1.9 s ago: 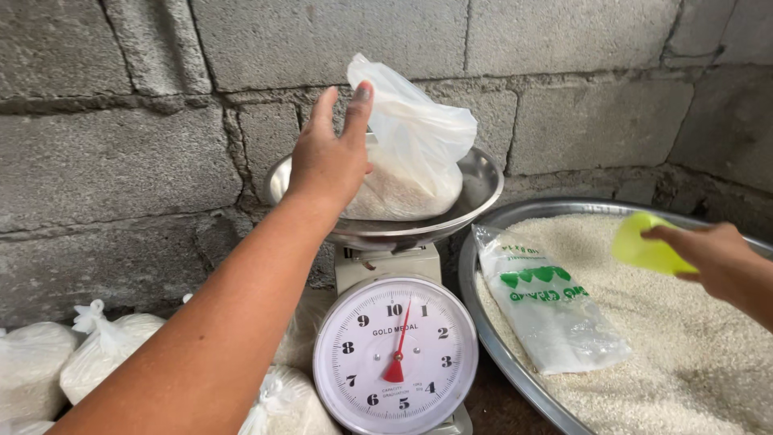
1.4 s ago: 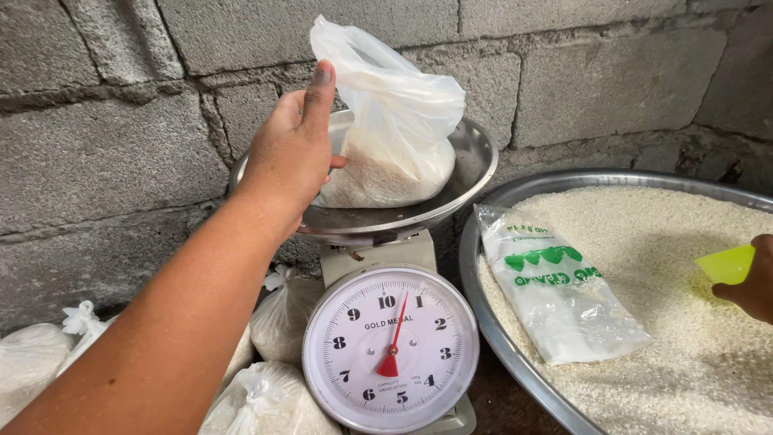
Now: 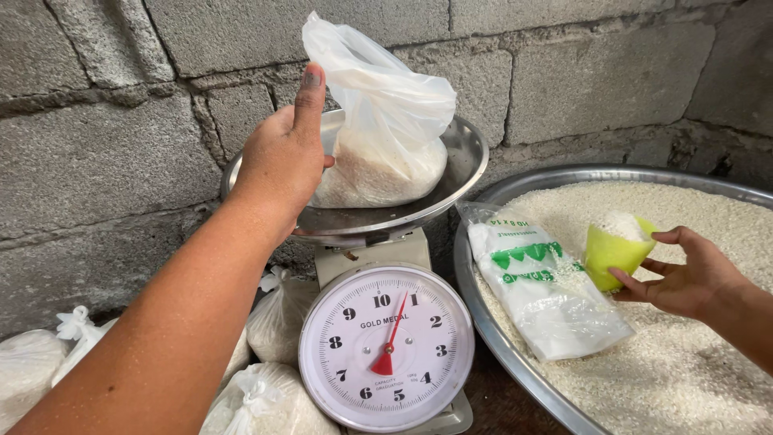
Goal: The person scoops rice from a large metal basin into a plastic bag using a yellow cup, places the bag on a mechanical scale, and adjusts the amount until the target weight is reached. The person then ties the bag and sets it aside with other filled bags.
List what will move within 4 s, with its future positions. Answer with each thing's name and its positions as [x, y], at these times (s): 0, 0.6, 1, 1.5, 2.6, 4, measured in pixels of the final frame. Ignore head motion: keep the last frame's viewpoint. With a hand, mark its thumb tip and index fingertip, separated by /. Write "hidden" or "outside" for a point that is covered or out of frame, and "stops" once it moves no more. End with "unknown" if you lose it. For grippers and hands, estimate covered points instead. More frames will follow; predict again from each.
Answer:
yellow plastic cup: [617, 253] [657, 259] [659, 254] [638, 209] [442, 40] [544, 75]
open plastic bag of rice: [380, 124] [382, 129] [380, 131] [377, 135] [378, 147] [364, 137]
left hand: [318, 75]/[327, 112] [319, 79]/[333, 123] [321, 79]/[340, 136] [322, 77]/[342, 143] [392, 73]/[365, 50] [375, 79]/outside
right hand: [649, 235]/[636, 258] [688, 239]/[703, 275] [692, 234]/[690, 267] [676, 183]/[667, 220] [427, 4]/[477, 13] [564, 36]/[577, 58]

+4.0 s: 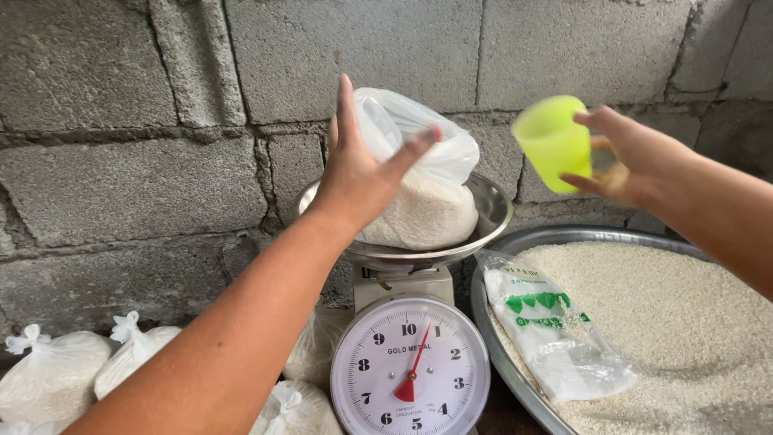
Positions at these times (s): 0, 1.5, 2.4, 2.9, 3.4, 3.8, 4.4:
yellow plastic cup: [556, 144] [671, 348] [679, 295] [669, 331] [662, 339] stops
left hand: [436, 138]/[343, 73] [435, 201]/[342, 129] [435, 196]/[378, 134] [437, 198]/[374, 133] stops
right hand: [572, 117]/[582, 133] [645, 352]/[670, 322] [673, 328]/[676, 267] [658, 343]/[665, 311] [652, 351]/[653, 330] [652, 350]/[654, 328] [646, 335]/[648, 336]

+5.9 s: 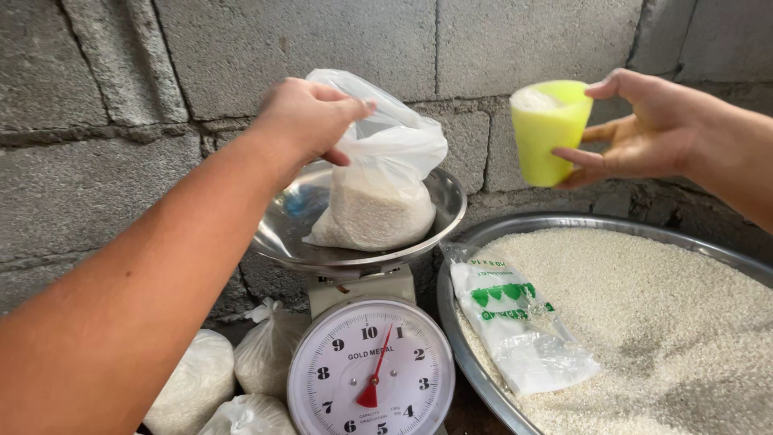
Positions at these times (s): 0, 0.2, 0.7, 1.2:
yellow plastic cup: [550, 133] [509, 97] [433, 76] [410, 72]
left hand: [364, 108]/[352, 113] [375, 124]/[373, 108] [390, 101]/[387, 102] [389, 103]/[389, 101]
right hand: [582, 99]/[571, 136] [539, 51]/[535, 97] [423, 59]/[459, 49] [408, 109]/[424, 36]

